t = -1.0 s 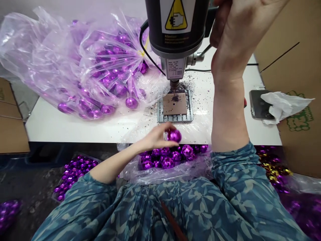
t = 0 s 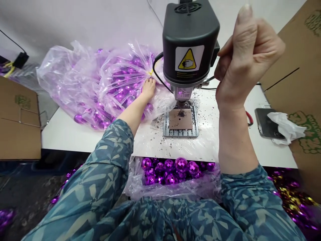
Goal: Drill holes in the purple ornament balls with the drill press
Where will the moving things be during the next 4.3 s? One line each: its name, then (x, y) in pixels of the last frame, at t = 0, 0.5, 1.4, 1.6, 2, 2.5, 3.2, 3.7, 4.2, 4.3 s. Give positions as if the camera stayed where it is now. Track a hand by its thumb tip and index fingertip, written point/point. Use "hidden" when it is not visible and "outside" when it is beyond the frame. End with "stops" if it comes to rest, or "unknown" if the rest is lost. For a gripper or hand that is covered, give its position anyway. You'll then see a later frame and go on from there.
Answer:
purple faceted ornament ball: (157, 93) (161, 98) (178, 116) (177, 117) (180, 117) (181, 116) (181, 117) (181, 116) (158, 171) (157, 171)
drill press feed lever: (211, 78) (212, 80) (210, 82) (212, 83) (212, 83) (209, 88) (208, 91) (208, 89) (210, 81) (209, 81)
left hand: (158, 85)/(157, 82) (165, 103)/(163, 94) (179, 121)/(177, 111) (180, 122)/(179, 113) (183, 123)/(179, 112) (183, 123)/(179, 112) (184, 123)/(179, 112) (184, 122)/(179, 111) (167, 178)/(168, 162) (164, 141)/(165, 135)
right hand: (255, 5)/(221, 57) (255, 9)/(223, 58) (242, 20)/(221, 56) (251, 17)/(217, 58) (254, 27)/(219, 62) (237, 77)/(210, 90) (223, 95)/(210, 108) (231, 70)/(214, 97) (247, 23)/(230, 61) (260, 4)/(227, 61)

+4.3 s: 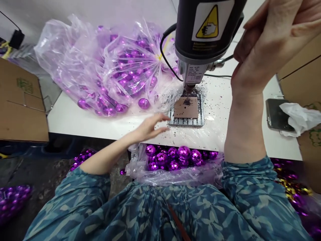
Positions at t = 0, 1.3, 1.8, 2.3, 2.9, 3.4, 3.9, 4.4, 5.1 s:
purple faceted ornament ball: (153, 82) (175, 99) (177, 102) (184, 102) (187, 104) (188, 104) (188, 104) (187, 104) (185, 167)
drill press feed lever: (228, 59) (232, 59) (233, 60) (233, 61) (233, 62) (231, 67) (227, 70) (232, 63) (229, 59)
left hand: (169, 129)/(171, 123) (175, 100)/(175, 91) (177, 99)/(175, 94) (185, 109)/(181, 97) (191, 110)/(183, 99) (191, 111)/(184, 99) (191, 111)/(184, 100) (191, 111)/(183, 100) (173, 100)/(176, 100)
right hand: outside/(255, 31) outside/(248, 28) outside/(244, 32) outside/(246, 32) outside/(242, 34) (276, 33)/(237, 70) (248, 70)/(223, 91) outside/(237, 43) outside/(254, 18)

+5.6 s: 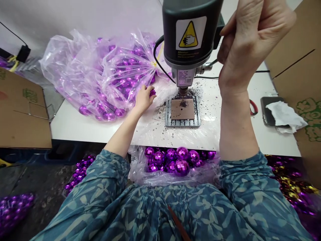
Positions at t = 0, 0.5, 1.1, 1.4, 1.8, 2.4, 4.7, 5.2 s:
purple faceted ornament ball: (151, 92) (173, 103) (180, 101) (182, 103) (183, 104) (184, 105) hidden hidden
left hand: (155, 97)/(155, 90) (166, 94)/(171, 94) (180, 105)/(176, 97) (183, 110)/(178, 99) (183, 111)/(179, 100) (185, 111)/(180, 101) (147, 104)/(149, 103) (142, 102)/(142, 103)
right hand: outside/(224, 29) outside/(225, 32) outside/(220, 39) outside/(222, 38) outside/(227, 36) (248, 13)/(214, 51) outside/(231, 19) outside/(232, 21)

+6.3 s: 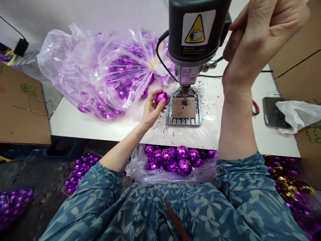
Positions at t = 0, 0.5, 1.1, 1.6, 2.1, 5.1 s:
purple faceted ornament ball: (161, 98) (179, 99) (182, 105) (184, 105) (184, 104) hidden
drill press feed lever: (219, 60) (219, 61) (221, 61) (221, 63) (217, 69) hidden
left hand: (164, 99)/(164, 91) (179, 100)/(177, 93) (185, 111)/(182, 100) (187, 111)/(182, 100) (187, 111)/(182, 101) (150, 101)/(158, 100)
right hand: outside/(236, 21) outside/(241, 27) outside/(224, 36) (266, 1)/(229, 40) (245, 53)/(224, 48) unknown

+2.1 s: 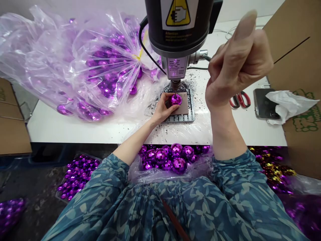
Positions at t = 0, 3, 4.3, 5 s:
purple faceted ornament ball: hidden hidden (158, 98) (171, 99)
drill press feed lever: (207, 58) hidden (210, 45) (209, 47)
left hand: (179, 107)/(174, 95) (139, 98)/(148, 96) (155, 91)/(163, 91) (174, 102)/(171, 93)

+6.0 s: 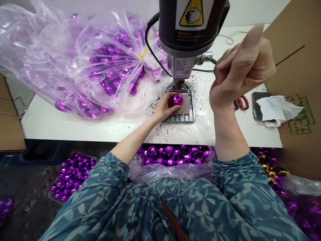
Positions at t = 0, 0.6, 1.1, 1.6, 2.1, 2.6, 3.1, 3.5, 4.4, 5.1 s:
purple faceted ornament ball: (178, 100) (178, 101) (176, 101) (169, 162) stops
purple faceted ornament ball: (133, 89) (133, 89) (133, 89) (133, 89) (138, 87) (144, 85) (168, 102) (174, 100) (178, 100) (179, 100)
drill press feed lever: (213, 60) (211, 65) (215, 59) (214, 55) (214, 51) (216, 50) (217, 53) (219, 53) (214, 59) (212, 65)
left hand: (180, 107)/(177, 95) (181, 106)/(176, 96) (180, 105)/(172, 96) (172, 142)/(172, 133) (134, 88)/(136, 84) (137, 74)/(145, 76) (171, 104)/(167, 97) (176, 104)/(172, 93) (182, 107)/(177, 95) (182, 106)/(177, 95)
right hand: (252, 39)/(219, 46) (236, 64)/(217, 86) outside/(226, 42) unknown

